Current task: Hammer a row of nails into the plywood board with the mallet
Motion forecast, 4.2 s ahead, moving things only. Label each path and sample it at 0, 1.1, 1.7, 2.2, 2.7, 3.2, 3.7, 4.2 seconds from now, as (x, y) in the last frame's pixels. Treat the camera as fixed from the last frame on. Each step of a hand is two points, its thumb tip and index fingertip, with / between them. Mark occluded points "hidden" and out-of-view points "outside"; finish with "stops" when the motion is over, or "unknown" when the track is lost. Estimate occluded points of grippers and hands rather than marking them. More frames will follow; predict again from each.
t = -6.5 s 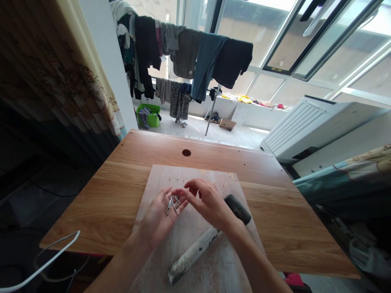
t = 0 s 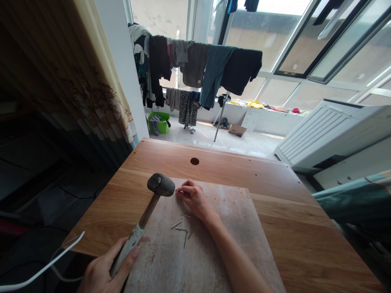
rubber mallet with white-wrapped handle: (140, 227) (146, 220) (148, 219) (148, 219) (147, 216) (147, 219) stops
left hand: (136, 248)/(137, 245) (142, 238)/(144, 240) (142, 238)/(144, 238) (143, 238)/(144, 236) (145, 235)/(145, 236) (142, 239)/(142, 236) stops

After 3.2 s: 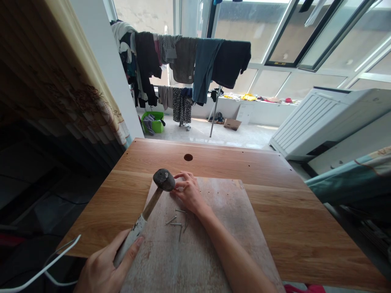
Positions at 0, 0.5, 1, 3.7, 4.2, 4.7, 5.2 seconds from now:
right hand: (171, 190)/(170, 192) (172, 191)/(170, 192) (173, 190)/(170, 192) (180, 188)/(176, 189) stops

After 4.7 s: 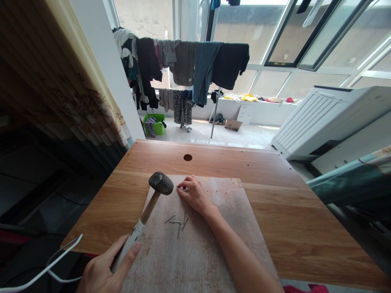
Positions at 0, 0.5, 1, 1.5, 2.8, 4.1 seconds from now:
rubber mallet with white-wrapped handle: (141, 223) (146, 210) (146, 211) (145, 211) (147, 210) (150, 210)
left hand: (135, 241)/(136, 237) (143, 229)/(143, 227) (142, 231)/(143, 229) (140, 232)/(141, 229) (143, 229)/(143, 226) (144, 229)/(144, 225)

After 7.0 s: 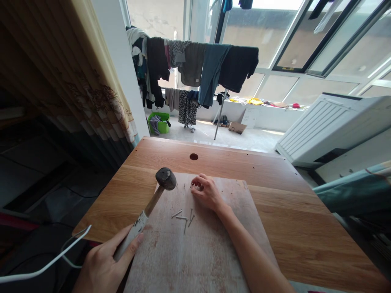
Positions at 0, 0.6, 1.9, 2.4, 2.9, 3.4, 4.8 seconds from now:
rubber mallet with white-wrapped handle: (145, 216) (148, 213) (164, 203) (165, 202) (167, 207) (157, 204) (148, 218)
left hand: (138, 235)/(139, 229) (143, 234)/(144, 228) (159, 220)/(157, 216) (158, 223)/(158, 217) (159, 225)/(158, 220) (152, 225)/(149, 216) (142, 240)/(141, 230)
right hand: (195, 188)/(192, 188) (191, 188)/(191, 188) (189, 188)/(190, 189) (189, 187)/(190, 189) (190, 187)/(190, 188) (189, 188)/(190, 189) (206, 189)/(200, 186)

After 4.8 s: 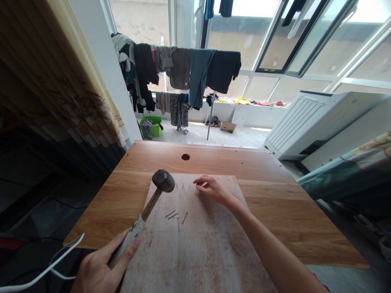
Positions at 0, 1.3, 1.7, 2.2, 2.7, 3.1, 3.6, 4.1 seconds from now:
rubber mallet with white-wrapped handle: (142, 220) (141, 224) (146, 219) (162, 208) (166, 203) (166, 205) (167, 206) (156, 205)
steel nail: (197, 185) (191, 185) stops
left hand: (136, 241)/(135, 233) (134, 245)/(135, 237) (140, 241)/(139, 232) (161, 225)/(158, 219) (165, 219)/(161, 215) (164, 221)/(160, 218) (164, 221)/(160, 217) (153, 224)/(149, 217)
right hand: (199, 188)/(193, 185) (190, 188)/(188, 186) stops

